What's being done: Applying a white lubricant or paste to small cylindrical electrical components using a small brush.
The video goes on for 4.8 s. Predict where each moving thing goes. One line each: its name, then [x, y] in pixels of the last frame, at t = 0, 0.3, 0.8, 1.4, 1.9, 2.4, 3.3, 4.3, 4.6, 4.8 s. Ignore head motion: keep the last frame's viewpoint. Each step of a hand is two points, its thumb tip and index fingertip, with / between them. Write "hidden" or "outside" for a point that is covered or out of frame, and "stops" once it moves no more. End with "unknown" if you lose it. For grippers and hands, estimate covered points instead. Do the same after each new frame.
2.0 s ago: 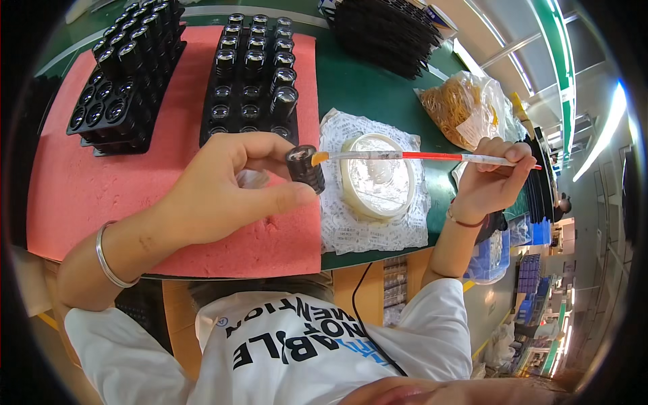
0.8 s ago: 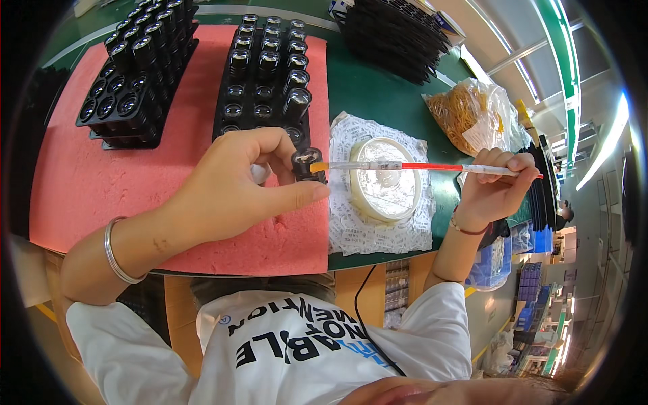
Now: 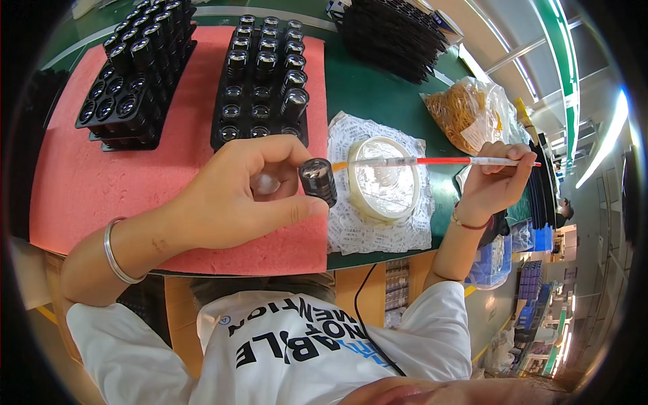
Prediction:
red-handled brush: [437, 160] [450, 152] [451, 150] [447, 148] [462, 168] [466, 197] [436, 148] [466, 155] [459, 170] [452, 175]
black cylindrical component: [318, 181] [295, 148] [88, 70] [94, 66] hidden hidden hidden hidden hidden hidden
black cylindrical component: [294, 104] [294, 104] [294, 104] [294, 104] [292, 103] [309, 183] [307, 170] [303, 180] stops
left hand: [317, 208]/[308, 187] [276, 175]/[271, 136] [95, 76]/[83, 82] [97, 57]/[82, 58] [286, 113]/[262, 93] [287, 191]/[302, 167] [314, 191]/[309, 179] [306, 207]/[295, 189] stops
right hand: [534, 158]/[511, 156] [542, 161]/[521, 159] [539, 160]/[518, 158] [540, 169]/[517, 161] [553, 205]/[526, 185] [555, 220]/[526, 203] [532, 147]/[512, 148] [550, 169]/[527, 164] [539, 202]/[510, 184] [529, 208]/[499, 193]

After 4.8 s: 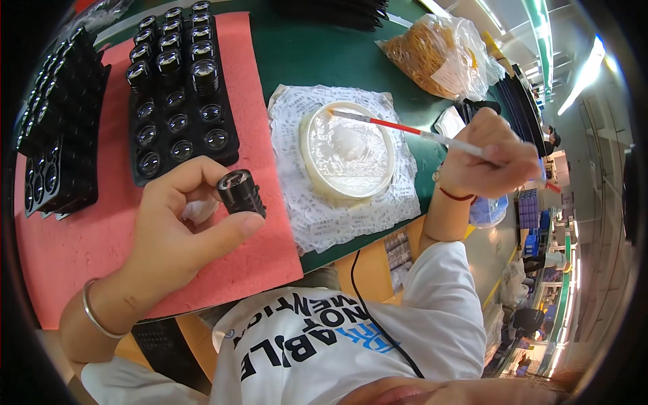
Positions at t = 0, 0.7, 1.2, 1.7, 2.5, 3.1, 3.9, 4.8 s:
red-handled brush: [433, 137] [419, 111] [393, 121] [396, 114] [399, 134] [404, 121] [425, 98] [421, 103]
black cylindrical component: [242, 194] [243, 171] [241, 164] [242, 165] [245, 166] [243, 167] [40, 147] [47, 140]
left hand: [254, 222]/[236, 200] [247, 198]/[246, 171] [247, 196]/[244, 177] [242, 190]/[247, 158] [252, 199]/[241, 169] [246, 197]/[249, 164] [37, 167]/[25, 143] [146, 119]/[113, 113]
right hand: [537, 172]/[496, 152] [540, 107]/[511, 108] [533, 109]/[499, 108] [529, 106]/[495, 105] [538, 116]/[504, 116] [541, 124]/[506, 116] [544, 123]/[517, 114] [547, 139]/[516, 123]

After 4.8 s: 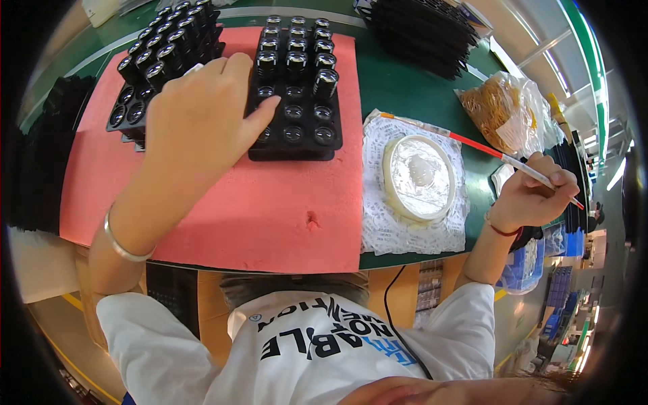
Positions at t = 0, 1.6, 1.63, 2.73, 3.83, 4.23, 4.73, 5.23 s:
red-handled brush: [484, 149] [478, 177] [476, 175] [470, 158] [483, 138] [483, 142] [493, 155] [501, 185]
black cylindrical component: [266, 66] [353, 172] [353, 171] [354, 168] [136, 78] stops
black cylindrical component: [325, 84] [325, 84] [325, 84] [325, 84] [325, 84] [325, 84] [325, 84] [338, 164]
left hand: [268, 97]/[238, 81] [358, 195]/[350, 178] [358, 195]/[350, 178] [348, 189]/[354, 161] [129, 91]/[118, 85] [131, 81]/[102, 84] [320, 99]/[297, 77] [324, 169]/[347, 142]
right hand: [579, 193]/[555, 176] [575, 161]/[554, 165] [575, 161]/[553, 164] [572, 161]/[548, 156] [574, 162]/[551, 154] [576, 169]/[550, 155] [579, 191]/[553, 172] [585, 203]/[556, 192]

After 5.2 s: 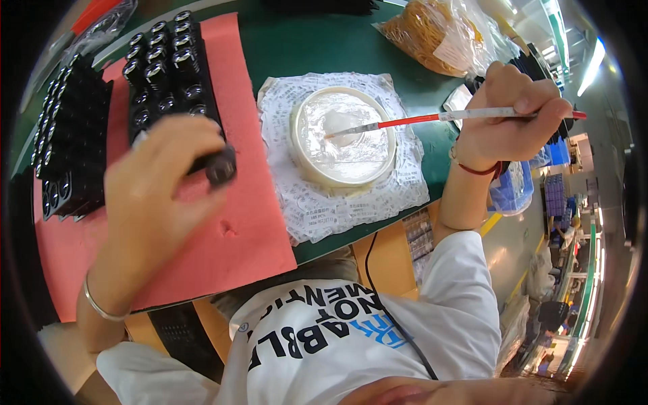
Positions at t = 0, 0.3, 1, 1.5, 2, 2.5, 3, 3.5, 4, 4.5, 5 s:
red-handled brush: [446, 116] [442, 119] [402, 84] [393, 91] [392, 91] [405, 82] [398, 106] [399, 93] [424, 79] stops
black cylindrical component: [220, 166] [254, 202] [251, 160] [248, 157] [247, 155] [244, 150] [248, 157] [250, 158] [255, 184] hidden [33, 182]
left hand: [211, 176]/[212, 141] [243, 219]/[248, 187] [252, 185]/[249, 160] [250, 186]/[247, 165] [243, 180]/[250, 148] [242, 176]/[248, 144] [253, 186]/[243, 156] [250, 184]/[247, 154] [244, 218]/[237, 171] [40, 177]/[27, 146] [35, 192]/[25, 185]
right hand: [569, 117]/[526, 109] [549, 69]/[517, 89] [529, 48]/[498, 55] [531, 56]/[497, 61] [536, 64]/[497, 61] [542, 67]/[508, 67] [539, 64]/[504, 67] [539, 65]/[501, 63] [552, 71]/[522, 72] [549, 77]/[519, 79] [544, 72]/[512, 74]

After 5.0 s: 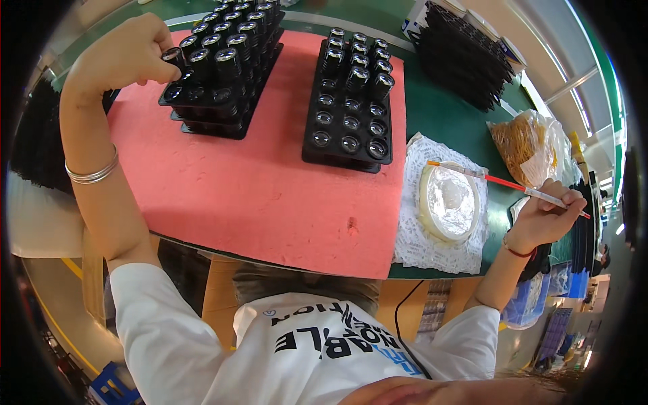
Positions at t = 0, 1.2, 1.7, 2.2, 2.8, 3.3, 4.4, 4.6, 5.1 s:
red-handled brush: [512, 185] [519, 194] [519, 210] [518, 221] [518, 199] [505, 183] [501, 186] [506, 184] [495, 191]
black cylindrical component: [174, 61] [203, 61] stops
black cylindrical component: [356, 81] [356, 81] [354, 77] [389, 206] [404, 205] [408, 175] [410, 175] [410, 174] [405, 173]
small white wad: hidden hidden hidden [354, 159] [367, 192] hidden hidden hidden hidden
left hand: [167, 70]/[157, 55] [352, 89]/[329, 70] [355, 86]/[333, 69] [374, 208]/[390, 190] [392, 217]/[397, 196] [413, 190]/[409, 187] [410, 190]/[411, 183] [411, 190]/[412, 182] [411, 196]/[405, 179]
right hand: [584, 204]/[565, 201] [588, 230]/[569, 214] [591, 244]/[567, 224] [592, 240]/[565, 229] [590, 198]/[569, 198] [585, 198]/[568, 194] [584, 201]/[564, 196] stops

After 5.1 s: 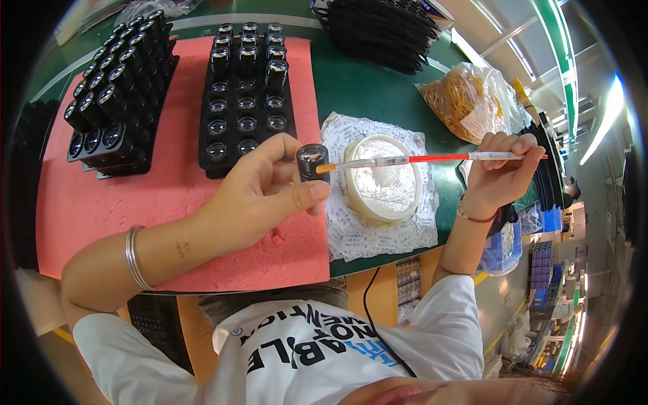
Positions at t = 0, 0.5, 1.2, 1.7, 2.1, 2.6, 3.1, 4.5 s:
red-handled brush: [433, 158] [439, 151] [444, 153] [449, 146] [452, 149] [451, 151] [450, 152] [450, 156]
black cylindrical component: [314, 165] [321, 167] [326, 174] [327, 173] [325, 175] stops
left hand: [325, 191]/[318, 172] [321, 187]/[324, 173] [325, 189]/[336, 173] [325, 188]/[337, 174] [326, 193]/[327, 181] [330, 204]/[329, 179] [329, 211]/[325, 179] [329, 201]/[325, 186]

